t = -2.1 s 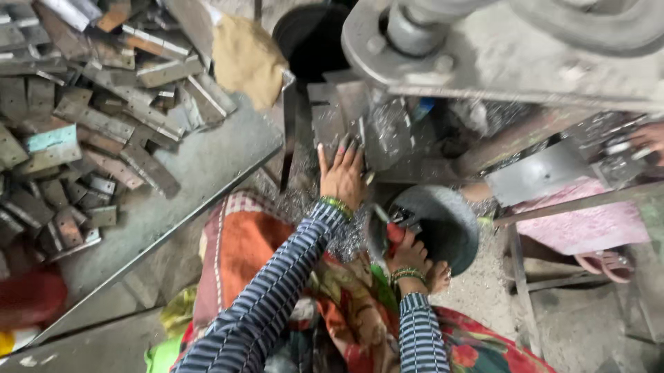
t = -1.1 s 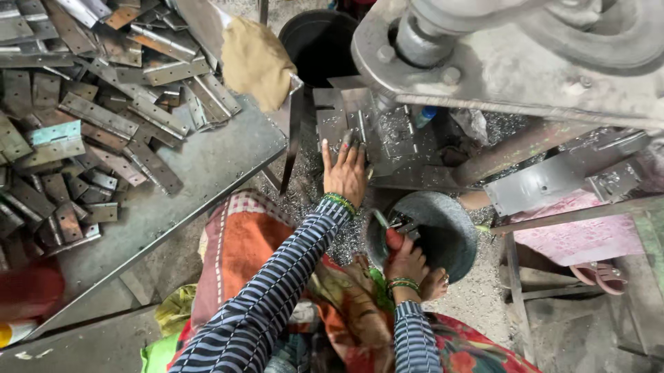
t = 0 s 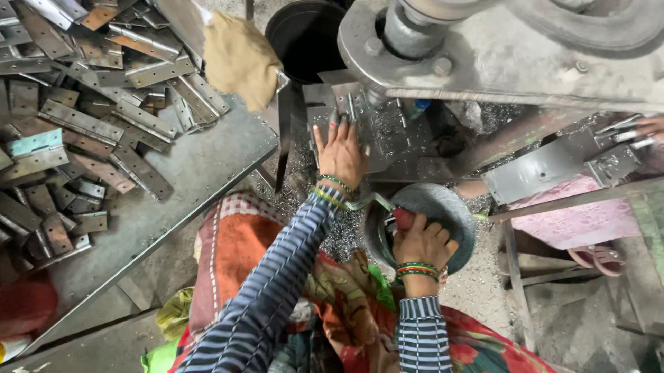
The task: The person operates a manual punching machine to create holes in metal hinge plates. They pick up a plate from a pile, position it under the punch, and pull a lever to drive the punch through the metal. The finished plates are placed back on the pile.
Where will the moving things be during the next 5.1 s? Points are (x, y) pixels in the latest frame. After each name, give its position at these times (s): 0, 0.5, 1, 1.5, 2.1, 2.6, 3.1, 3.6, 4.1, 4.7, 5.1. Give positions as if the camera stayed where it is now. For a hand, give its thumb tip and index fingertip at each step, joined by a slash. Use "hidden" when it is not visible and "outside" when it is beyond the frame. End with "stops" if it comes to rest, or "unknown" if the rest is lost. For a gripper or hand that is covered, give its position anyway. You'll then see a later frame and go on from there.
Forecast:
bent lever with red grip: (404, 219) (402, 228) (399, 232) (395, 234) (403, 226) (403, 228) (402, 228) (396, 231) stops
steel hinge: (347, 117) (347, 118) (349, 114) (345, 103) hidden hidden hidden hidden hidden hidden hidden
brownish steel hinge: (141, 172) (141, 172) (141, 172) (141, 172) (141, 172) (137, 166) (186, 172) (255, 148) (351, 150) (353, 142) (353, 142)
left hand: (360, 145)/(355, 117) (358, 153)/(354, 128) (350, 145)/(353, 125) (349, 125)/(351, 119) (351, 159)/(347, 139) (170, 171)/(135, 161) (181, 168)/(167, 158) (265, 157)/(248, 148) (369, 172)/(352, 140) (369, 170)/(355, 142) (362, 171)/(355, 141)
right hand: (397, 237)/(421, 223) (393, 246)/(417, 227) (389, 249)/(416, 231) (379, 258)/(406, 226) (395, 242)/(417, 219) (394, 242)/(416, 221) (394, 244)/(414, 223) (390, 245)/(412, 224) (386, 241)/(411, 222) (394, 249)/(408, 227) (397, 246)/(409, 223)

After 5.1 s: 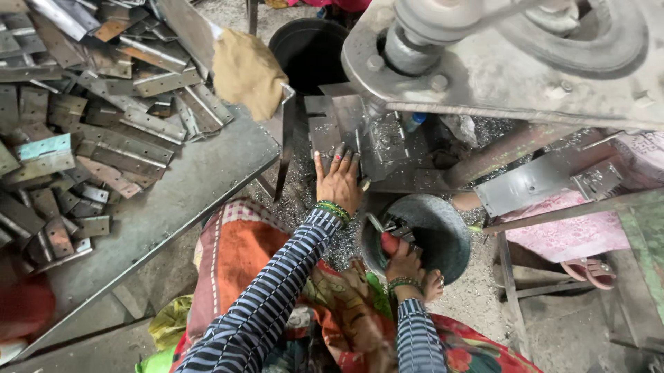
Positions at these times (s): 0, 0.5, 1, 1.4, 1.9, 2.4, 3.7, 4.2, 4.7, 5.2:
bent lever with red grip: (390, 243) (397, 238) (403, 230) (391, 242) (390, 244) (389, 246) (393, 238) (388, 243) (392, 242) (399, 232)
brownish steel hinge: (352, 153) (347, 141) (348, 141) (348, 139) (348, 127) (341, 112) (349, 158) (351, 155) (351, 153) (348, 142)
left hand: (360, 181)/(354, 152) (361, 170)/(351, 143) (361, 167)/(351, 140) (358, 168)/(350, 142) (353, 156)/(351, 132) (346, 133)/(346, 111) (382, 188)/(362, 163) (368, 182)/(352, 150) (362, 184)/(353, 158) (361, 170)/(349, 144)
right hand: (393, 256)/(406, 234) (399, 252)/(413, 239) (409, 249)/(418, 233) (389, 256)/(409, 237) (383, 256)/(404, 234) (377, 257)/(401, 237) (386, 252)/(409, 234) (383, 256)/(402, 237) (385, 258)/(409, 243) (396, 249)/(416, 235)

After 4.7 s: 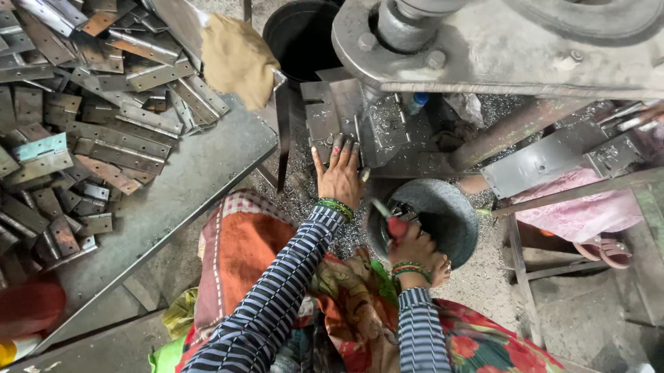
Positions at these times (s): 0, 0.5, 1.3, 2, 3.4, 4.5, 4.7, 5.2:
brownish steel hinge: (351, 140) (348, 128) (348, 117) (344, 99) hidden hidden hidden hidden
steel hinge with rusty patch: (151, 121) (151, 121) (151, 121) (151, 121) (146, 119) (360, 157) (358, 153) (353, 143)
left hand: (364, 171)/(354, 144) (362, 157)/(349, 130) (362, 146)/(350, 120) (345, 137)/(345, 121) (164, 116)/(166, 104) (340, 177)/(351, 159) (369, 174)/(349, 148) (372, 167)/(352, 140)
right hand: (391, 245)/(415, 229) (401, 236)/(422, 221) (385, 243)/(406, 219) (387, 242)/(407, 222) (403, 245)/(423, 223) (389, 241)/(409, 220) (389, 241)/(412, 221) (395, 241)/(412, 227)

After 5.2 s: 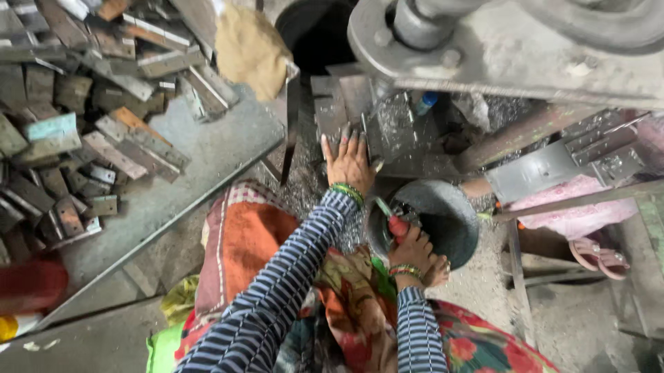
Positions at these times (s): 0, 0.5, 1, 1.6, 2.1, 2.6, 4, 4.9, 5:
bent lever with red grip: (397, 228) (396, 228) (408, 215) (407, 215) (408, 217) (401, 225) (407, 215) (397, 233) (399, 231)
steel hinge with rusty patch: (360, 140) (359, 136) (365, 138) (361, 125) (360, 124) (359, 122) (355, 96) stops
left hand: (377, 164)/(358, 137) (372, 172)/(359, 137) (381, 167)/(364, 137) (369, 153)/(358, 128) (368, 152)/(356, 128) (361, 149)/(358, 128) (349, 128)/(350, 116) (358, 121)/(356, 97) (350, 111)/(357, 97)
right hand: (395, 239)/(413, 227) (395, 237)/(416, 222) (404, 234)/(426, 217) (402, 233)/(424, 220) (402, 234)/(424, 217) (393, 240)/(419, 218) (403, 230)/(427, 213) (388, 244)/(410, 222) (392, 247)/(416, 227)

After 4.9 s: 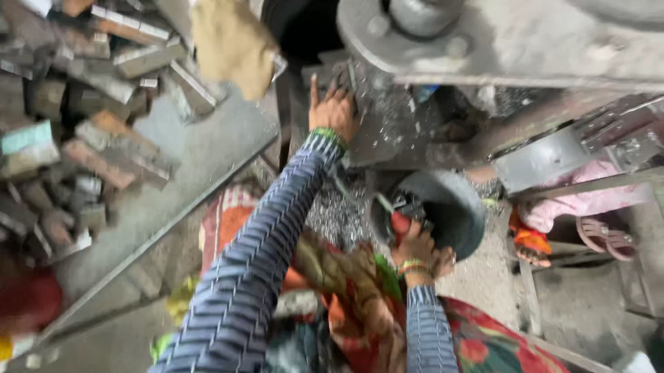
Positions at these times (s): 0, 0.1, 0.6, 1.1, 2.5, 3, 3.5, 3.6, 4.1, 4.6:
bent lever with red grip: (400, 225) (403, 223) (401, 223) (407, 210) (406, 211) (407, 210) (410, 207) (409, 211) (412, 207) (410, 213)
steel hinge with rusty patch: (348, 83) (349, 80) (348, 84) (375, 165) (363, 133) (359, 130) (359, 128) (360, 128) (358, 119) (354, 114)
left hand: (356, 111)/(353, 85) (347, 101)/(353, 84) (353, 107)/(356, 80) (357, 179)/(370, 164) (388, 169)/(379, 151) (378, 155)/(360, 128) (377, 157)/(359, 128) (376, 156)/(358, 126) (370, 149)/(358, 123) (362, 145)/(357, 121)
right hand: (392, 237)/(414, 213) (395, 239)/(419, 218) (396, 238)/(418, 217) (404, 224)/(425, 201) (401, 227)/(424, 207) (396, 229)/(424, 211) (405, 226)/(428, 206) (401, 230)/(425, 214) (406, 226)/(428, 207) (405, 231)/(426, 207)

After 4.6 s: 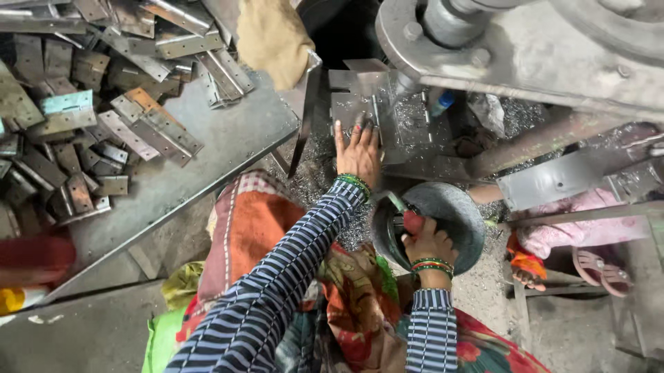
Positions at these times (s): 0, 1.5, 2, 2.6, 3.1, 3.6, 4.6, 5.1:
bent lever with red grip: (413, 223) (400, 230) (407, 222) (413, 220) (414, 222) (408, 222) (409, 219) (403, 229)
steel hinge with rusty patch: (370, 120) (364, 91) (368, 71) hidden hidden hidden hidden hidden
dark gray steel hinge: (169, 137) (169, 137) (169, 137) (166, 137) (189, 130) (206, 149) (372, 145) (372, 133)
left hand: (374, 151)/(372, 127) (362, 112)/(370, 92) (378, 131)/(373, 102) (196, 143)/(145, 131) (218, 137)/(167, 125) (204, 143)/(186, 141) (384, 183)/(370, 142) (381, 156)/(377, 128)
right hand: (406, 239)/(429, 218) (392, 238)/(416, 216) (399, 234)/(423, 217) (404, 233)/(428, 215) (405, 237)/(428, 220) (400, 236)/(422, 219) (402, 234)/(427, 223) (393, 242)/(419, 221)

